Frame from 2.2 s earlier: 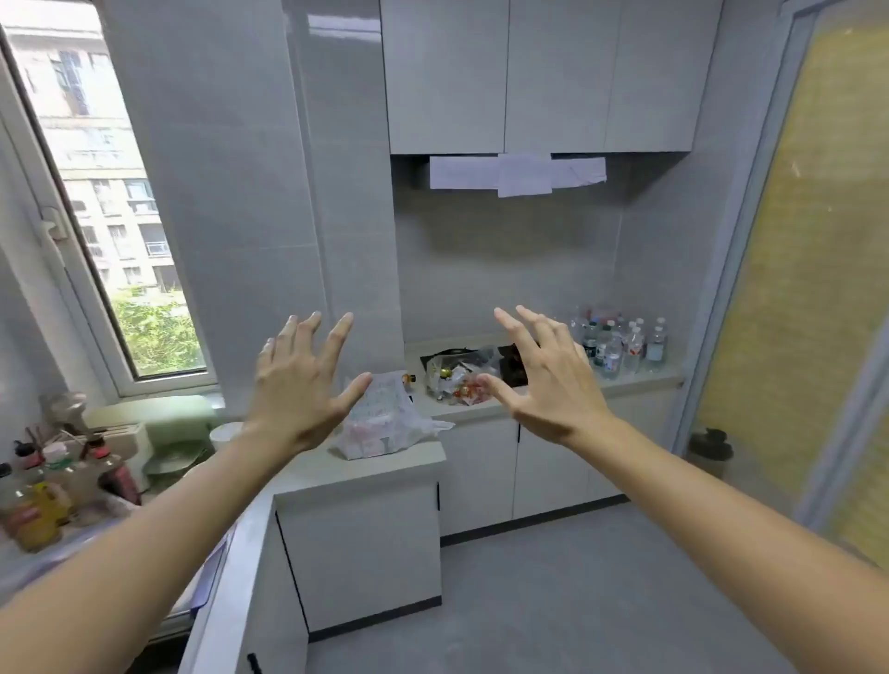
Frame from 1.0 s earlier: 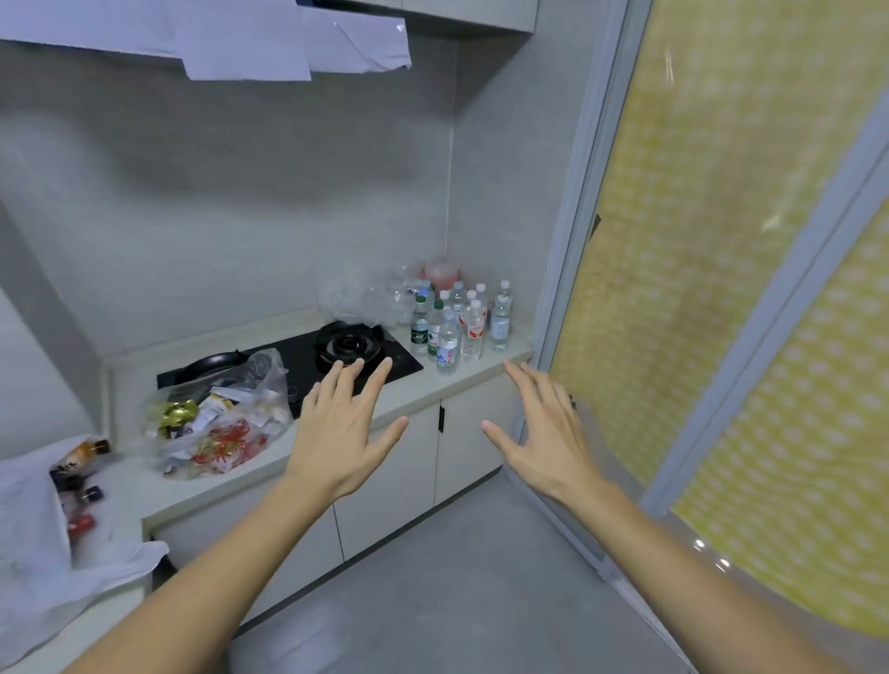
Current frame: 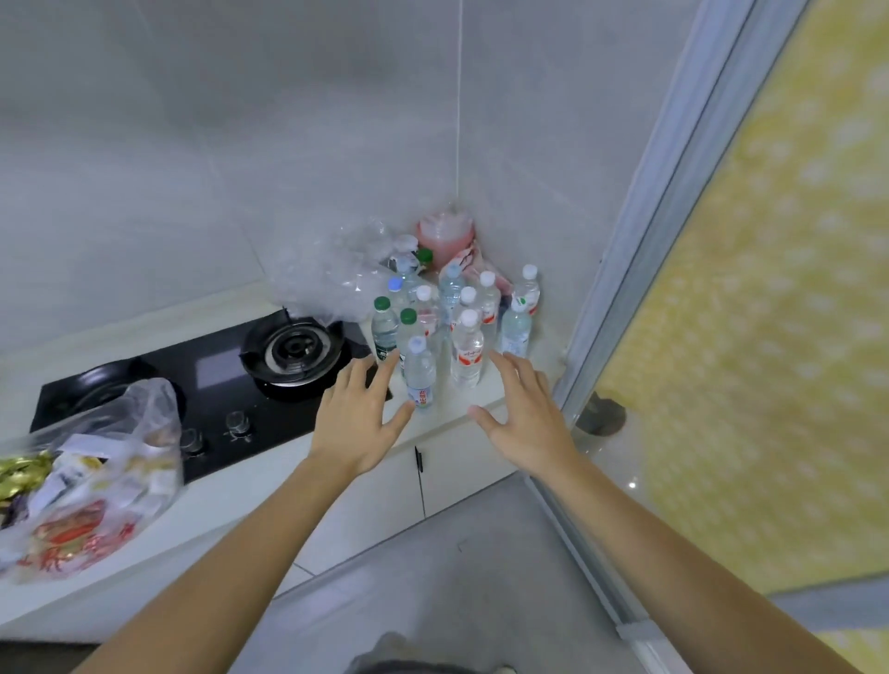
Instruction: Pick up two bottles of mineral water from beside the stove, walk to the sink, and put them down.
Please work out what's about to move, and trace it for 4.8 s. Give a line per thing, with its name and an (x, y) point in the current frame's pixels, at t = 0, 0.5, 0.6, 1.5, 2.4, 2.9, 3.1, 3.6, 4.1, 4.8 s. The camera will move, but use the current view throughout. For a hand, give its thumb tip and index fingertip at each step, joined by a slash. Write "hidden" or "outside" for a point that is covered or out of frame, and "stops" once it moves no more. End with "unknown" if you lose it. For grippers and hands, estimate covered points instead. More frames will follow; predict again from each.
water bottle with blue cap and mountain label: (420, 374) (420, 372) (419, 376) (405, 380) outside hidden hidden hidden hidden hidden
water bottle with white cap and red label: (468, 350) (472, 345) (472, 345) (464, 359) (122, 672) hidden hidden hidden hidden hidden
left hand: (411, 400)/(391, 356) (428, 374)/(412, 342) (431, 378)/(416, 346) (425, 371)/(408, 350) outside unknown
right hand: (473, 407)/(492, 352) (460, 354)/(476, 315) (460, 352)/(475, 318) (457, 357)/(458, 329) outside unknown

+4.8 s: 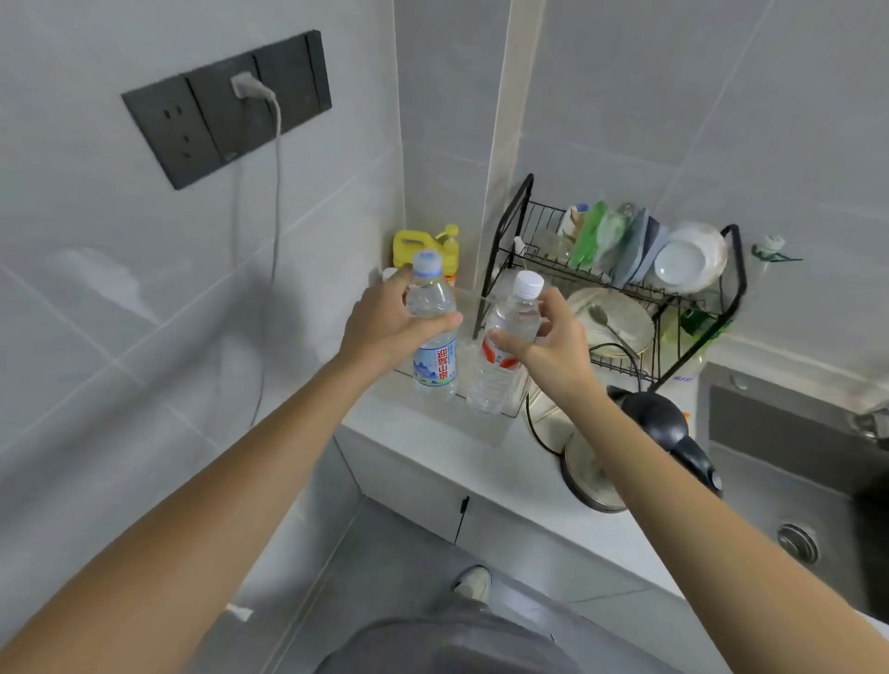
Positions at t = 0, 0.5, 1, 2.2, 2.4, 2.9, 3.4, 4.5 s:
water bottle with blue cap and mountain label: (432, 327) (475, 314) (493, 316) (494, 317) (494, 318) (493, 318) (492, 319) hidden
water bottle with white cap and red label: (506, 343) (518, 327) (520, 325) (522, 329) (522, 329) (520, 328) (518, 328) hidden
left hand: (461, 314)/(438, 284) (498, 309)/(472, 304) (508, 322)/(498, 308) (505, 310)/(500, 298) (505, 311)/(501, 298) (510, 305)/(501, 288) (510, 308)/(502, 291) outside
right hand: (492, 335)/(517, 302) (506, 333)/(525, 305) (511, 335)/(530, 311) (522, 317)/(535, 303) (522, 317)/(534, 303) (523, 316)/(534, 302) (522, 317)/(533, 303) outside

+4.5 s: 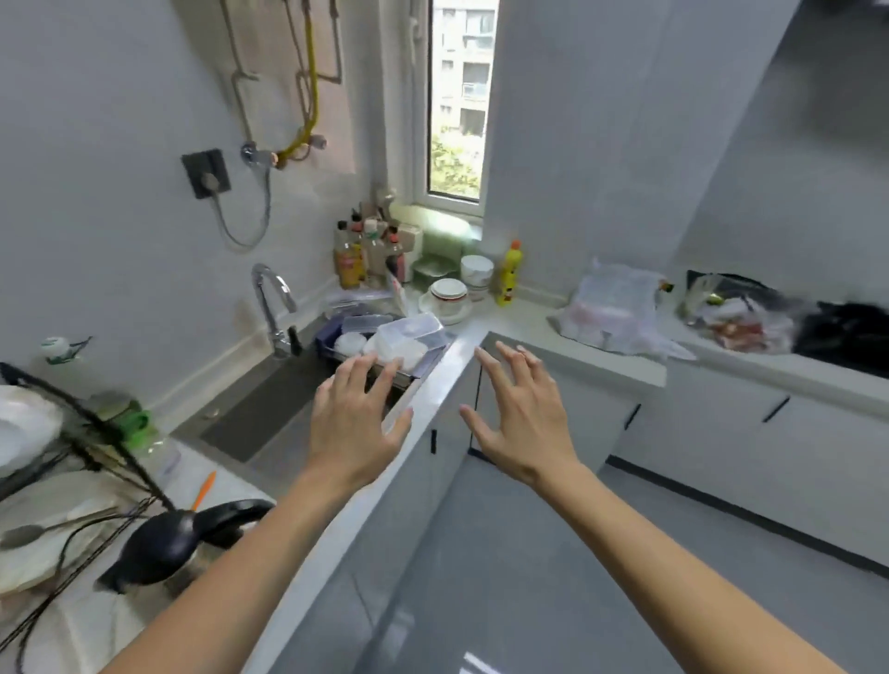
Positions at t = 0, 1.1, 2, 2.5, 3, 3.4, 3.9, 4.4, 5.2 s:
water bottle with white cap and red label: hidden outside outside outside outside outside outside outside (797, 546)
pale blue water bottle with white-green cap: hidden outside outside outside outside outside outside outside (732, 436)
left hand: (409, 410)/(396, 362) outside outside outside outside outside outside outside (831, 475)/(818, 494)
right hand: (463, 404)/(482, 351) outside outside outside outside outside outside outside (743, 386)/(741, 411)

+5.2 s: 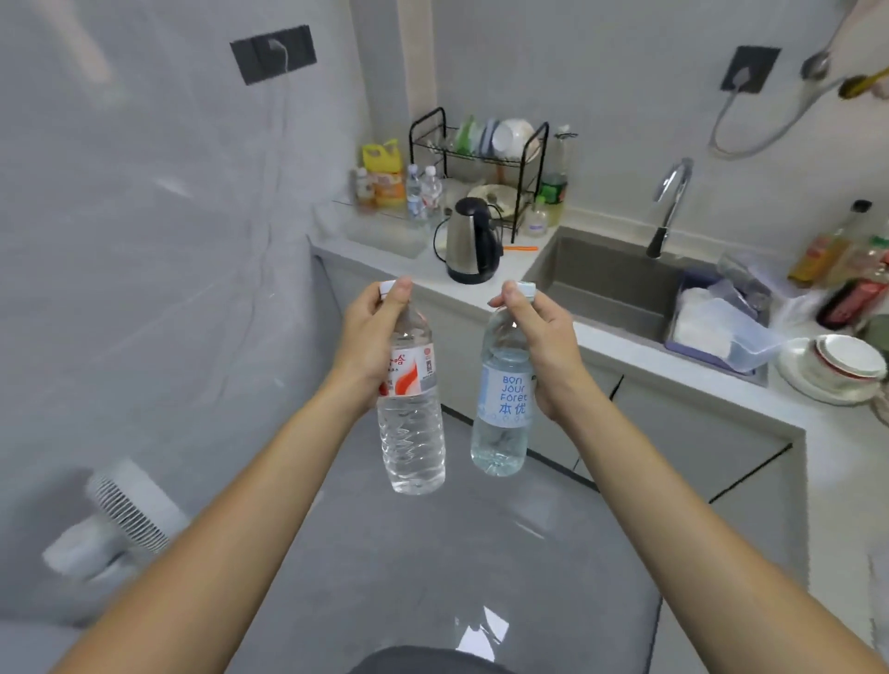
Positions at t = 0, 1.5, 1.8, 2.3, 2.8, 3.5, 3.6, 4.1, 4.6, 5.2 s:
water bottle with white cap and red label: (408, 389) (335, 135) (356, 149) (372, 194) (370, 196) (382, 183) (383, 184) (381, 182) (380, 178) (370, 147)
pale blue water bottle with white-green cap: (506, 382) (369, 142) (373, 155) (383, 192) (381, 194) (390, 178) (391, 179) (391, 181) (390, 179) (386, 159)
left hand: (407, 280)/(409, 308) (336, 98)/(334, 107) (359, 123)/(356, 129) (378, 171)/(373, 173) (374, 185)/(367, 174) (386, 170)/(386, 168) (387, 172)/(388, 168) (381, 172)/(385, 167) (380, 172)/(384, 166) (383, 125)/(384, 115)
right hand: (502, 288)/(492, 312) (364, 117)/(365, 121) (371, 142)/(375, 142) (376, 181)/(389, 182) (379, 190)/(387, 183) (396, 168)/(400, 163) (397, 170)/(401, 165) (396, 173)/(402, 166) (397, 173)/(399, 167) (396, 127)/(405, 123)

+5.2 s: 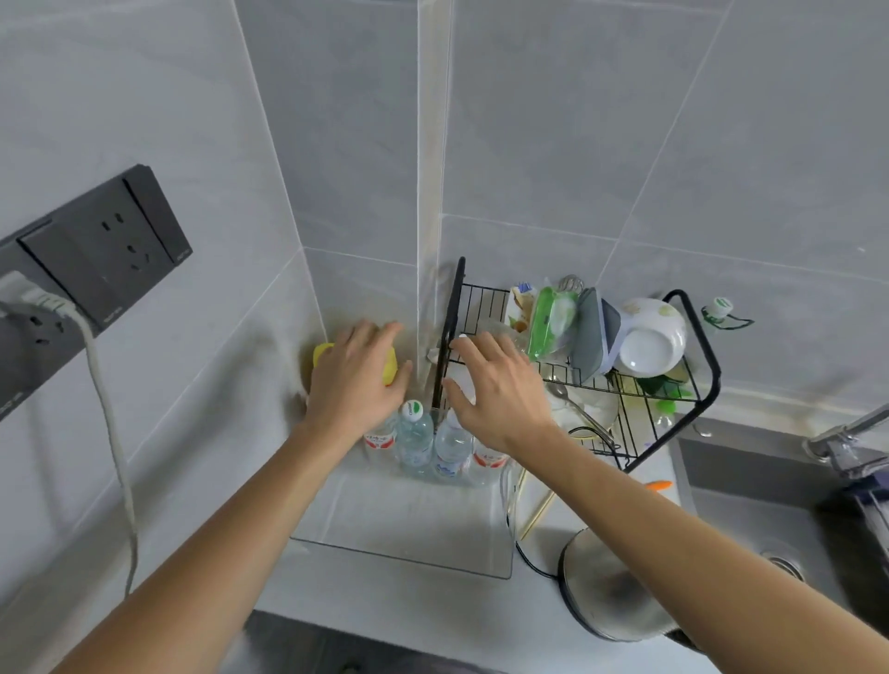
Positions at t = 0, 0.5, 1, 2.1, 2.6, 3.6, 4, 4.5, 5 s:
left hand: (404, 367)/(395, 334) (613, 399)/(613, 344) outside unknown
right hand: (450, 382)/(459, 356) (667, 444)/(704, 400) outside unknown

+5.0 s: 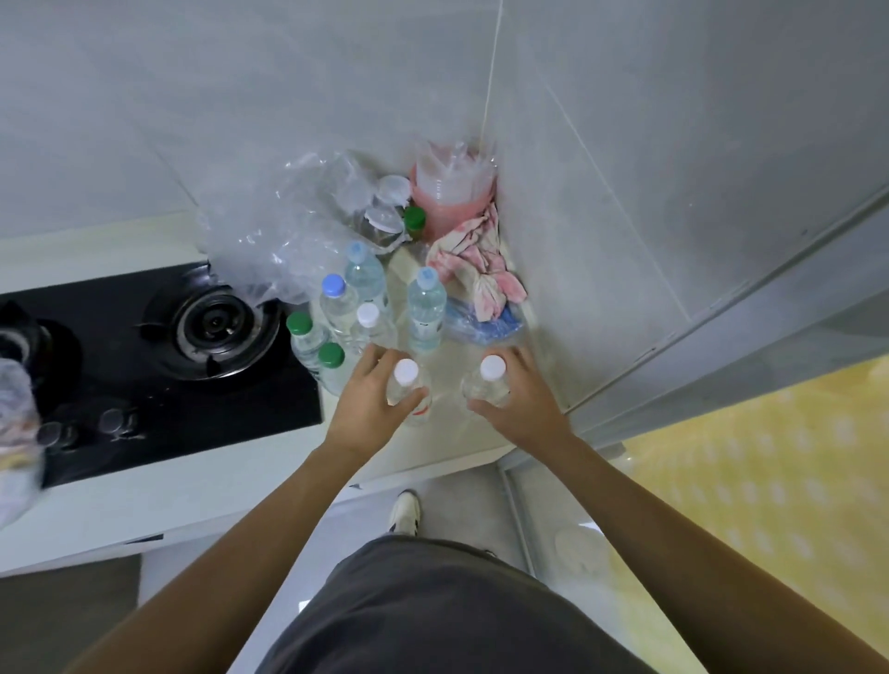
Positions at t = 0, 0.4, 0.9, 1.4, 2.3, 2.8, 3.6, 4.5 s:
water bottle with white cap and red label: (408, 392) (416, 392) (398, 392) (139, 584) hidden hidden hidden hidden
water bottle with white cap and red label: (486, 385) (491, 384) (479, 382) (294, 470) hidden hidden hidden hidden
left hand: (425, 394)/(413, 370) (434, 420)/(420, 373) (421, 409)/(397, 357) (70, 647)/(47, 588) unknown
right hand: (469, 406)/(486, 366) (464, 398)/(490, 363) (464, 394)/(484, 344) (248, 533)/(247, 451) unknown

